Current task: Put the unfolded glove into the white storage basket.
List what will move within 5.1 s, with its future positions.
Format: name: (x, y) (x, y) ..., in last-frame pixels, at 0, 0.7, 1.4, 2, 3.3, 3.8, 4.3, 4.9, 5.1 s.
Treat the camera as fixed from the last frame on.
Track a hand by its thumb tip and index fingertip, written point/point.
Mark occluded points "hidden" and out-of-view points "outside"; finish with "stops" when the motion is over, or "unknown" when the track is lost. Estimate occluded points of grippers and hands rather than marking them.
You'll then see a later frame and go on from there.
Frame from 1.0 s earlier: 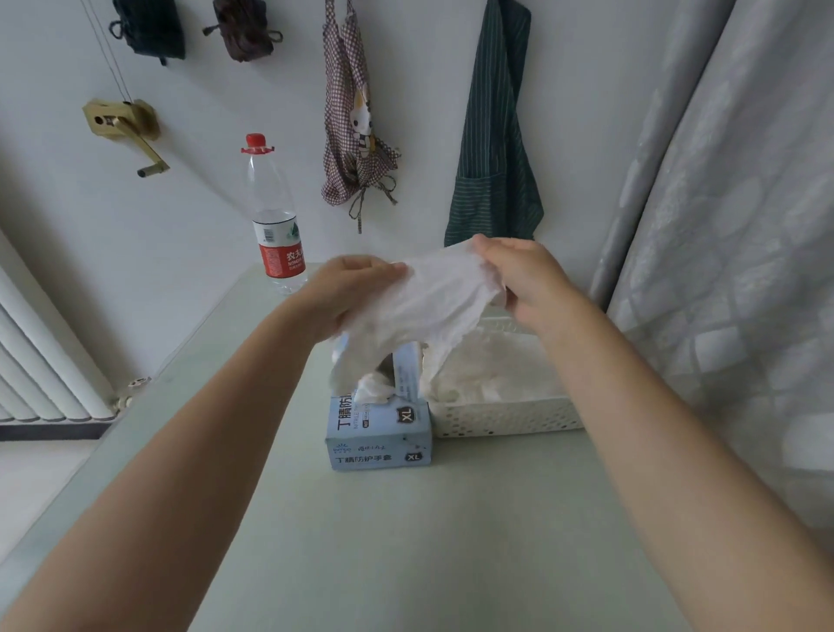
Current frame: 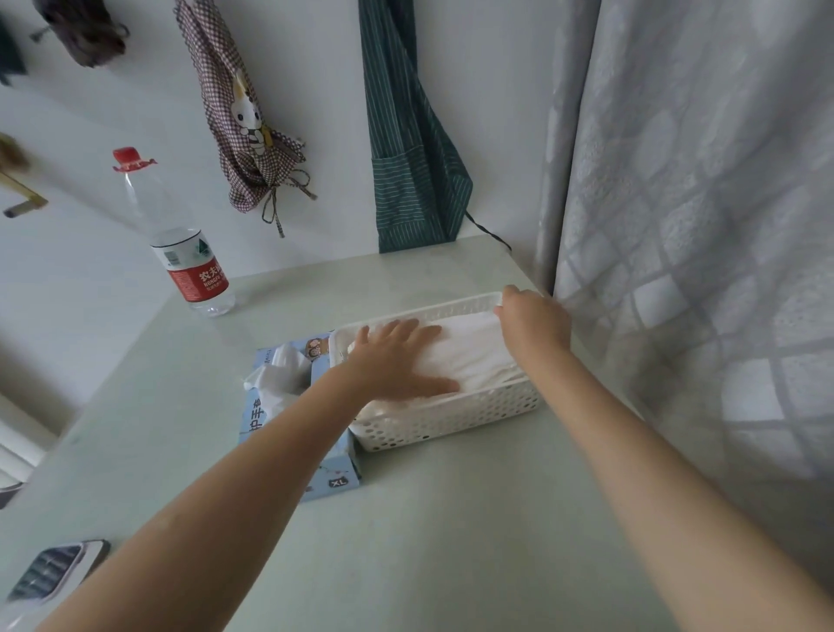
white disposable glove: (280, 378) (280, 378) (268, 375) (283, 377) (292, 380) (335, 356) (445, 343) (465, 355) (470, 353)
left hand: (455, 385)/(438, 325) (266, 349)/(273, 337) (246, 364)/(254, 331) (235, 340)/(252, 332) (236, 344)/(257, 348) (271, 374)/(283, 380) (396, 294)/(396, 288) (463, 389)/(441, 338) (461, 374)/(439, 335)
right hand: (512, 307)/(514, 305) (317, 328)/(333, 341) (272, 333)/(269, 345) (300, 335)/(321, 370) (216, 287)/(246, 301) (342, 253)/(357, 268) (494, 284)/(505, 301) (517, 314)/(513, 309) (521, 316)/(513, 294)

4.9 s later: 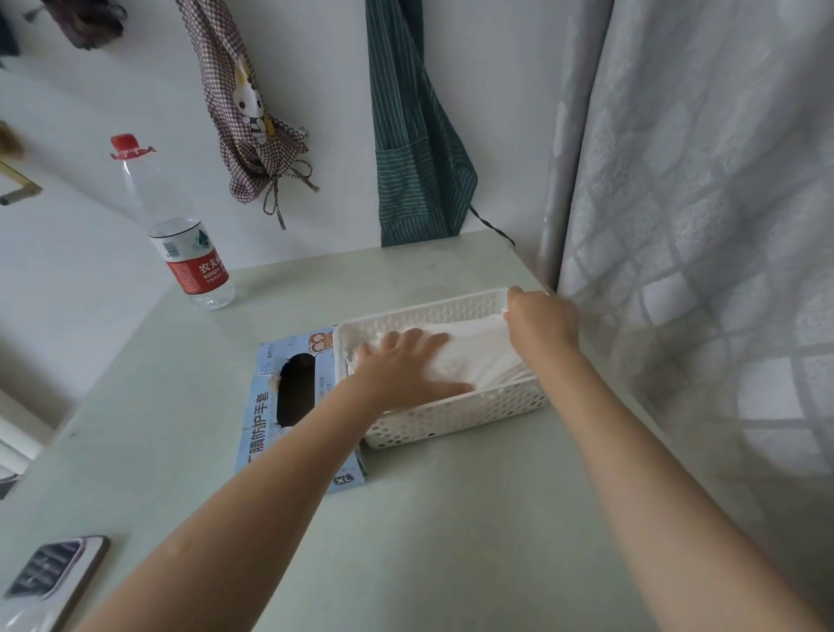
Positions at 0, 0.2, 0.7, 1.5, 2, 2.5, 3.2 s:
white disposable glove: (469, 352) (475, 350) (485, 340) (485, 340) (485, 340) hidden hidden
blue glove box: (294, 410) (294, 410) (303, 416) (229, 314) (243, 342) stops
white storage basket: (446, 378) (446, 378) (446, 378) (446, 378) (446, 378) (439, 374) (378, 304)
left hand: (470, 386)/(447, 334) (468, 371)/(445, 332) (264, 380)/(244, 368) (213, 348)/(183, 333) (221, 355)/(211, 334) (336, 376)/(337, 390) (287, 325)/(289, 340)
right hand: (523, 311)/(520, 306) (528, 313)/(520, 291) (320, 310)/(324, 316) (270, 380)/(250, 348) (269, 362)/(253, 316) (367, 396)/(415, 373) (394, 316)/(373, 315)

